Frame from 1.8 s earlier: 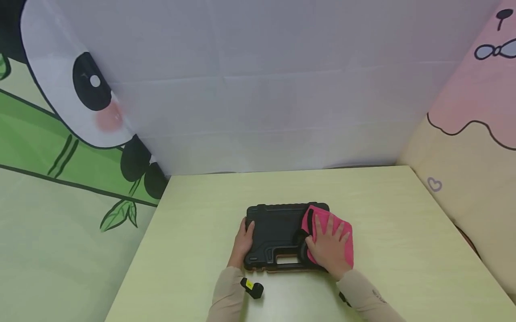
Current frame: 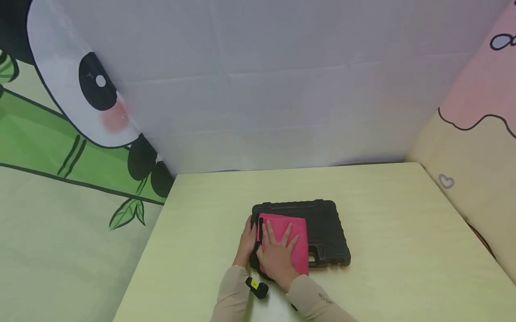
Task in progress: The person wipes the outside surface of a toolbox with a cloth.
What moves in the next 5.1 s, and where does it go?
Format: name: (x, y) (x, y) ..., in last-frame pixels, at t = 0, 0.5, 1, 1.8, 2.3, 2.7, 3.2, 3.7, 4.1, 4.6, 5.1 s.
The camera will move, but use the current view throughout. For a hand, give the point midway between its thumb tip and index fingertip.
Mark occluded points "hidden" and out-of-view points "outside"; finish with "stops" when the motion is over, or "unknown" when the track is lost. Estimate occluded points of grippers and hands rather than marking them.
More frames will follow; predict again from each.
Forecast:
pink cloth with black trim: (282, 244) (294, 243) (324, 239) (328, 223) (297, 219) (282, 218) (304, 215) (323, 220) (323, 220) (300, 222) (279, 230)
right hand: (254, 233) (265, 238) (300, 236) (305, 215) (274, 209) (259, 214) (279, 216) (304, 210) (303, 205) (278, 209) (254, 223)

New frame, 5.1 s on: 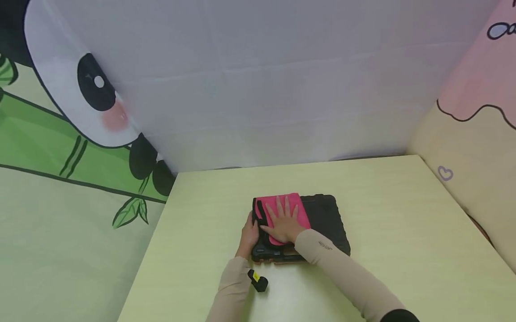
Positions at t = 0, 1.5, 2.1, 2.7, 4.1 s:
pink cloth with black trim: (281, 220) (324, 215) (330, 227) (324, 214) (339, 230)
right hand: (257, 214) (319, 204) (327, 220) (322, 208) (342, 223)

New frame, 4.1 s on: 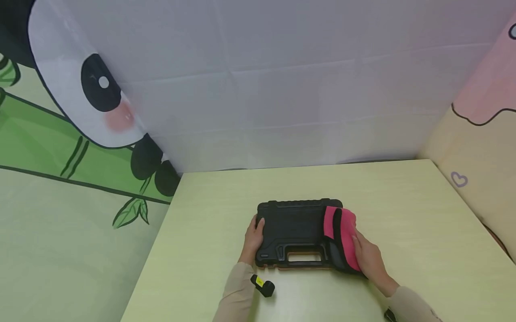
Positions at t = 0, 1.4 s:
pink cloth with black trim: (342, 238) (326, 204)
right hand: (345, 230) (325, 197)

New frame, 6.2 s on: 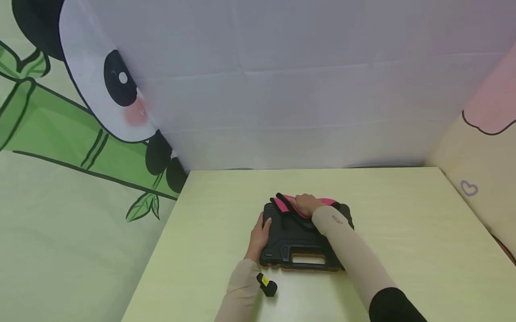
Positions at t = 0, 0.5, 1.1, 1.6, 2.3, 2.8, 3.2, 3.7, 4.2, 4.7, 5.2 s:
pink cloth with black trim: (299, 207) (279, 209) (328, 208) (333, 208) (350, 246) (349, 256) (347, 230) (343, 217) (351, 238) (360, 250) (355, 245)
right hand: (286, 201) (260, 203) (307, 203) (331, 205) (348, 242) (349, 250) (342, 228) (341, 214) (350, 233) (354, 243) (343, 247)

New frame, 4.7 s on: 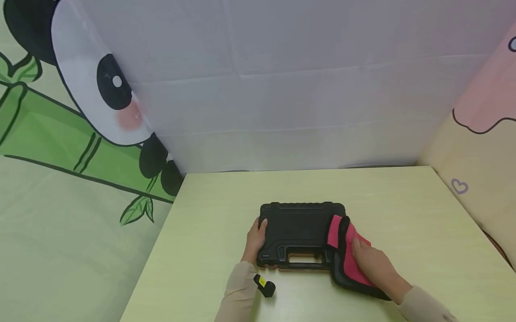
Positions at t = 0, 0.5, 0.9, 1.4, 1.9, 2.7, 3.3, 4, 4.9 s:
pink cloth with black trim: (352, 257) (346, 252) (343, 261) (323, 259) (294, 260) (334, 262) (353, 269) (291, 260) (354, 267)
right hand: (347, 249) (335, 253) (324, 260) (297, 261) (266, 257) (307, 257) (328, 264) (265, 251) (330, 251)

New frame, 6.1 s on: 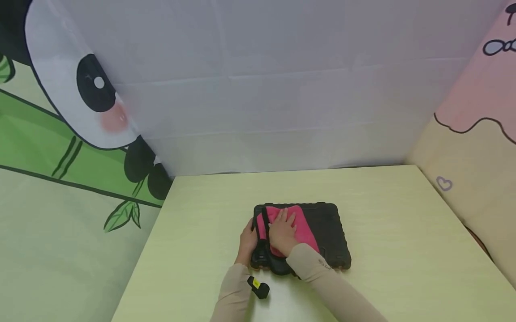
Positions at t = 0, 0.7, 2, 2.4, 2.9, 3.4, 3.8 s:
pink cloth with black trim: (286, 237) (285, 241) (284, 240) (276, 240) (250, 238) (248, 240) (243, 273)
left hand: (252, 218) (249, 221) (288, 228) (282, 229) (244, 224) (238, 228) (230, 253)
right hand: (269, 217) (321, 213) (320, 223) (319, 226) (314, 227) (310, 228) (310, 227)

